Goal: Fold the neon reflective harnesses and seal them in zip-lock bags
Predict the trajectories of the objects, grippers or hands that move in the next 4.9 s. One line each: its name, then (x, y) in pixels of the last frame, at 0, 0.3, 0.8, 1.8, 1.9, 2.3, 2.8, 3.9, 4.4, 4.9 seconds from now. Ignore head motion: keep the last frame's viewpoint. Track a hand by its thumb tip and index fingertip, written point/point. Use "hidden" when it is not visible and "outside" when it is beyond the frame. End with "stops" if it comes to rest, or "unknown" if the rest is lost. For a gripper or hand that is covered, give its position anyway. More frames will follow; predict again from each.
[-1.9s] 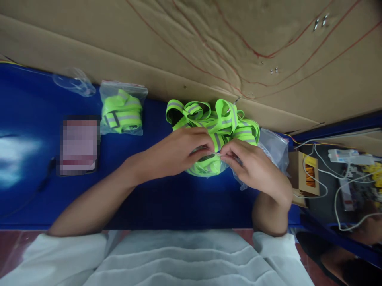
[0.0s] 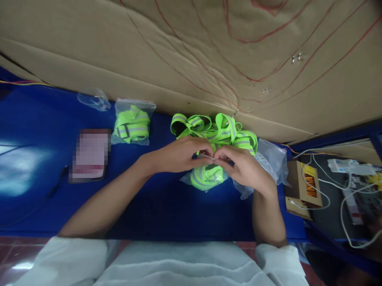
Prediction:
zip-lock bag with folded neon harness: (207, 176) (204, 166) (174, 154) (158, 131) (158, 131) (158, 131) (158, 131) (158, 131) (158, 131) hidden
neon reflective harness with black buckle: (193, 126) (193, 126) (193, 126) (193, 126) (193, 126) (185, 121) (195, 132) (209, 141) (209, 136) (208, 136)
left hand: (212, 161)/(211, 161) (207, 152)/(203, 153) (186, 127)/(190, 132) (210, 163)/(208, 161) (207, 152)/(208, 146) (205, 144)/(209, 117) (182, 129)/(193, 118) (175, 114)/(187, 107) (184, 105)/(188, 91) (163, 105)/(166, 106)
right hand: (215, 162)/(215, 165) (219, 161)/(222, 164) (228, 173)/(221, 158) (274, 151)/(276, 153) unknown

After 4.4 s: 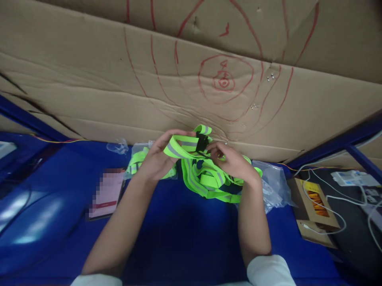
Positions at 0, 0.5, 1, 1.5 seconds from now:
neon reflective harness with black buckle: (200, 163) (197, 163) (184, 171) (189, 192)
left hand: (182, 145)/(185, 135) (169, 147)/(171, 146) (139, 154)/(140, 139) (197, 172)/(201, 157)
right hand: (210, 154)/(207, 147) (199, 162)/(203, 129) (211, 159)/(215, 157) (210, 147)/(214, 159)

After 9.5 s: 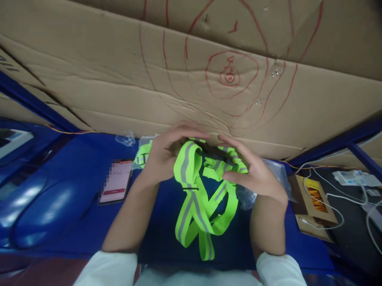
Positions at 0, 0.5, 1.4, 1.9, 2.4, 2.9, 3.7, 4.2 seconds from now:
neon reflective harness with black buckle: (204, 189) (220, 178) (212, 177) (206, 173) (203, 180) (210, 179) (206, 174) (218, 175)
left hand: (205, 156)/(209, 139) (220, 165)/(221, 155) (220, 147)/(221, 143) (222, 153)/(218, 134) (227, 161)/(220, 155) (231, 170)/(235, 157) (218, 152)/(220, 149) (219, 150)/(231, 160)
right hand: (218, 179)/(219, 138) (227, 156)/(238, 125) (233, 143)/(229, 143) (220, 150)/(218, 134) (217, 158)/(221, 144) (230, 143)/(236, 137) (224, 166)/(229, 127) (227, 148)/(227, 135)

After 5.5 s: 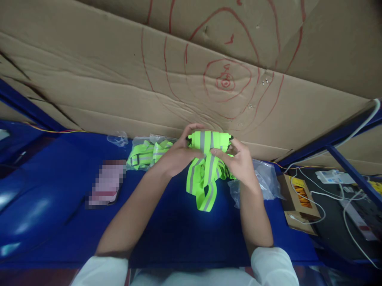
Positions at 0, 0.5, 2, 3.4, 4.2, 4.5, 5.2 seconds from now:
neon reflective harness with black buckle: (207, 157) (211, 155) (207, 161) (211, 154) (217, 142) (204, 143) (218, 151)
left hand: (206, 158)/(204, 129) (214, 161)/(214, 156) (211, 145)/(212, 141) (207, 163)/(210, 138) (219, 163)/(222, 155) (203, 137)/(208, 135) unknown
right hand: (210, 150)/(215, 145) (225, 141)/(227, 135) (228, 149)/(215, 148) (221, 153)/(216, 133) (214, 147)/(221, 132) (213, 150)/(205, 135) (215, 156)/(218, 133)

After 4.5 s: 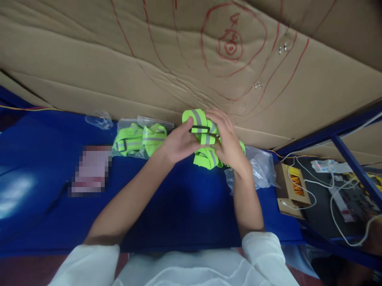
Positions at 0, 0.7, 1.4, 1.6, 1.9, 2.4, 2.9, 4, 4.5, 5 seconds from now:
neon reflective harness with black buckle: (201, 129) (218, 139) (293, 215) (288, 214) (260, 202) (257, 204) (232, 197) (222, 190) (218, 190) (210, 191)
clear zip-lock bag: (231, 180) (231, 180) (254, 179) (234, 188) (214, 194) (211, 195) (192, 196) (171, 185) (178, 185) (175, 190)
right hand: (211, 137)/(201, 118) (213, 145)/(218, 117) (297, 214)/(297, 204) (292, 212)/(293, 204) (264, 202)/(264, 193) (261, 203)/(257, 192) (231, 196)/(235, 185) (222, 186)/(226, 181) (220, 187)/(223, 181) (202, 197)/(210, 186)

